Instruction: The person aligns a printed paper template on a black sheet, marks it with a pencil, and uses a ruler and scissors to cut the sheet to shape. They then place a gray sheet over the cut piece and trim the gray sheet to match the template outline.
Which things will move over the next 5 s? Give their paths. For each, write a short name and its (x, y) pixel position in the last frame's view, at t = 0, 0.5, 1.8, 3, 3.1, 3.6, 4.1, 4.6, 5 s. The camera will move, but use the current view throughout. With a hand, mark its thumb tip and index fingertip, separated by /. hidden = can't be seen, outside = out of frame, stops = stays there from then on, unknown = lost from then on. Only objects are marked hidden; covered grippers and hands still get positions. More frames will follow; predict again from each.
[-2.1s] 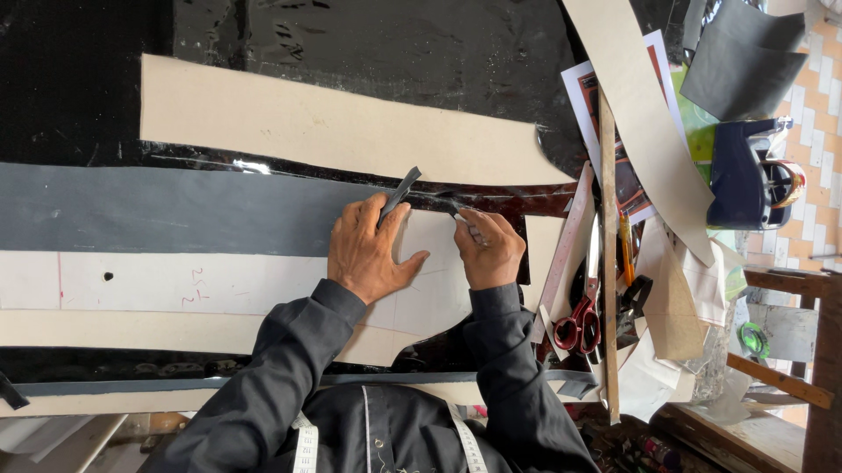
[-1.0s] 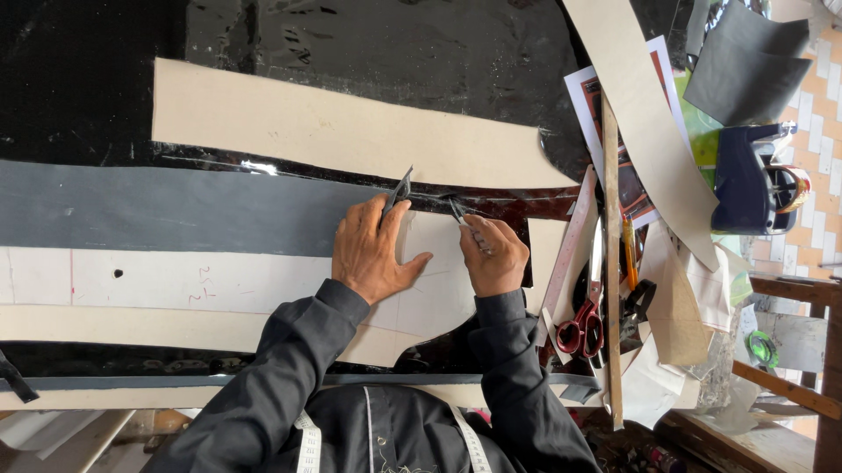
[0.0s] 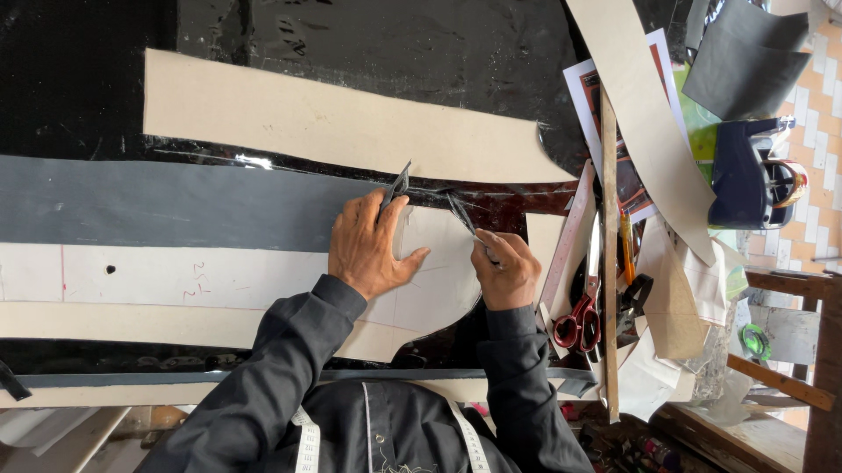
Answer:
white paper sleeve template: (237, 280) (237, 280) (237, 280) (150, 281) (155, 279) (159, 284) stops
gray pattern piece: (178, 205) (180, 207) (197, 202) (101, 203) (111, 196) (127, 208) stops
long beige pattern strip: (184, 326) (184, 326) (184, 326) (87, 327) (93, 327) (118, 330) stops
small white tailor's chalk: (476, 238) (474, 236) (484, 264) (490, 270) (493, 265) (489, 237) (476, 233) (461, 220) (443, 191)
left hand: (422, 253)/(401, 198) (422, 255)/(401, 200) (410, 232)/(413, 205) (324, 261)/(335, 230) (353, 270)/(365, 241) (455, 322)/(472, 294) stops
right hand: (477, 245)/(480, 232) (473, 241)/(478, 229) (485, 270)/(490, 259) (492, 275)/(492, 264) (494, 269)/(492, 258) (492, 241)/(488, 226) (480, 237)/(480, 227) (467, 222)/(465, 212) (445, 191)/(447, 183)

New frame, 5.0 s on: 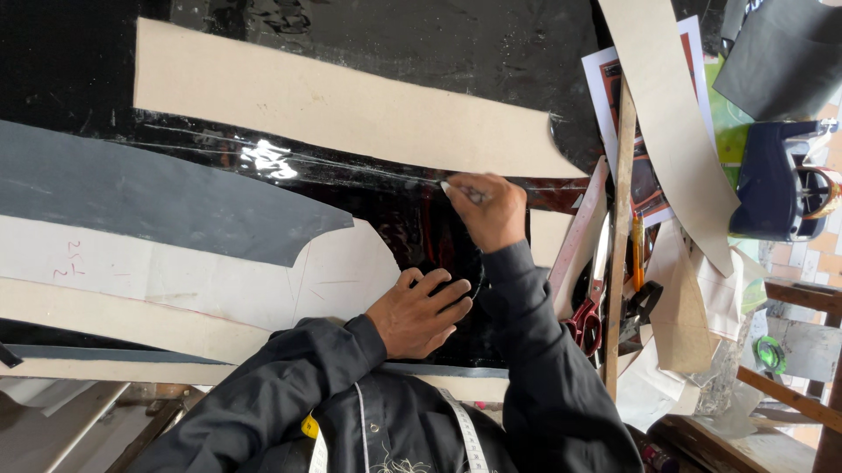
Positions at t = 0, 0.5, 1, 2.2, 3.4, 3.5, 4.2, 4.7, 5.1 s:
white paper sleeve template: (135, 272) (135, 272) (135, 272) (135, 272) (135, 272) (135, 272) (47, 278) (17, 305) outside
gray pattern piece: (112, 188) (112, 188) (112, 188) (112, 188) (112, 188) (112, 188) (68, 179) (44, 191) (69, 197)
long beige pattern strip: (99, 315) (99, 315) (99, 315) (99, 315) (99, 315) (99, 315) (20, 330) outside outside
small white tailor's chalk: (446, 187) (459, 197) (448, 189) (510, 261) (479, 231) (485, 249) (501, 278) stops
left hand: (451, 331)/(467, 301) (452, 331)/(467, 299) (448, 330)/(465, 300) (461, 254)/(463, 212) (445, 261)/(448, 217) (439, 257)/(443, 211) (205, 241)/(184, 196) (184, 251)/(184, 220) (179, 264)/(173, 221)
right hand: (449, 187)/(451, 178) (466, 197)/(467, 185) (452, 191)/(453, 180) (509, 265)/(509, 249) (484, 237)/(483, 225) (488, 256)/(488, 244) (371, 300)/(393, 292) (395, 309)/(419, 293) (358, 314)/(382, 308)

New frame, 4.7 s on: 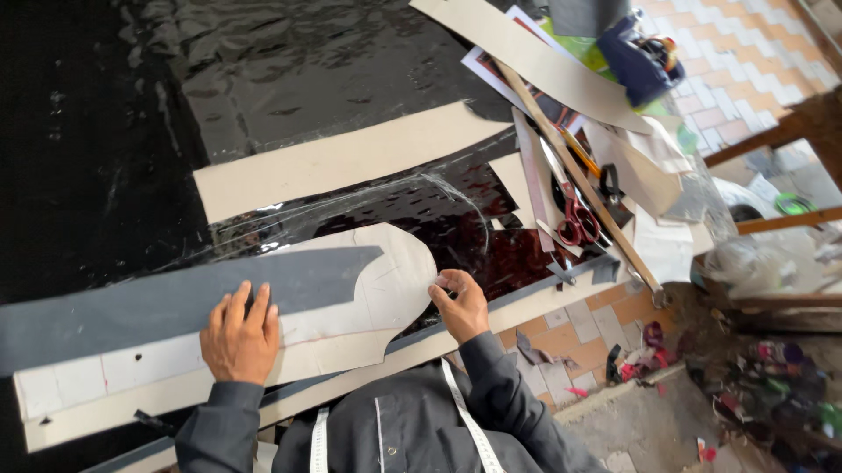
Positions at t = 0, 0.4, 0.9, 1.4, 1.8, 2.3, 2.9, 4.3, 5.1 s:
white paper sleeve template: (195, 357) (183, 359) (150, 366) (153, 373) (242, 353) (378, 244) (503, 144) (574, 152) (574, 152)
gray pattern piece: (178, 301) (194, 299) (168, 306) (166, 314) (174, 310) (207, 312) (290, 253) (298, 241) (298, 241)
long beige pattern strip: (184, 392) (167, 394) (125, 409) (134, 410) (158, 404) (338, 284) (471, 195) (463, 192) (463, 192)
left hand: (273, 311)/(266, 289) (273, 321)/(260, 292) (264, 330)/(249, 291) (258, 330)/(242, 294) (251, 330)/(235, 296) (263, 332)/(236, 302) (331, 281)/(302, 249) (204, 340)/(165, 328) (169, 365)/(145, 354)
right hand: (434, 284)/(446, 269) (410, 299)/(426, 292) (419, 273)/(438, 257) (410, 274)/(436, 280) (415, 279)/(429, 281) unknown

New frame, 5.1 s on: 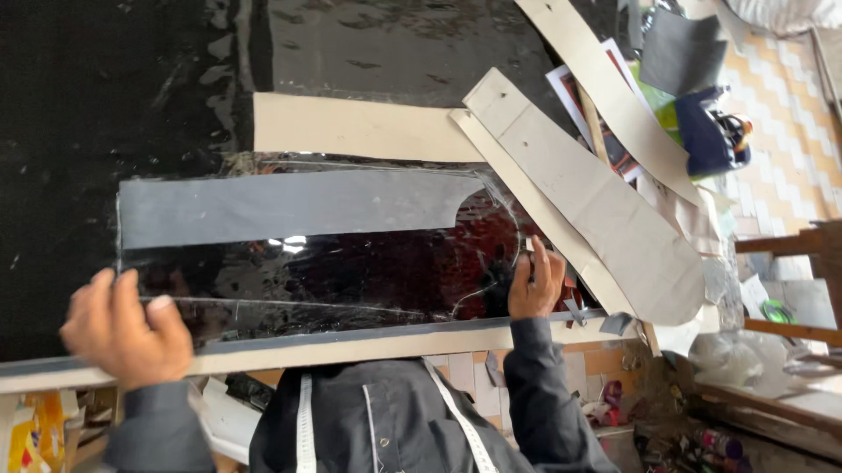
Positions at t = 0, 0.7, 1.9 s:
left hand: (156, 303)/(133, 284) (88, 328)/(56, 319) (86, 334)/(72, 323)
right hand: (522, 259)/(532, 240) (543, 283)/(555, 272) (542, 285)/(554, 277)

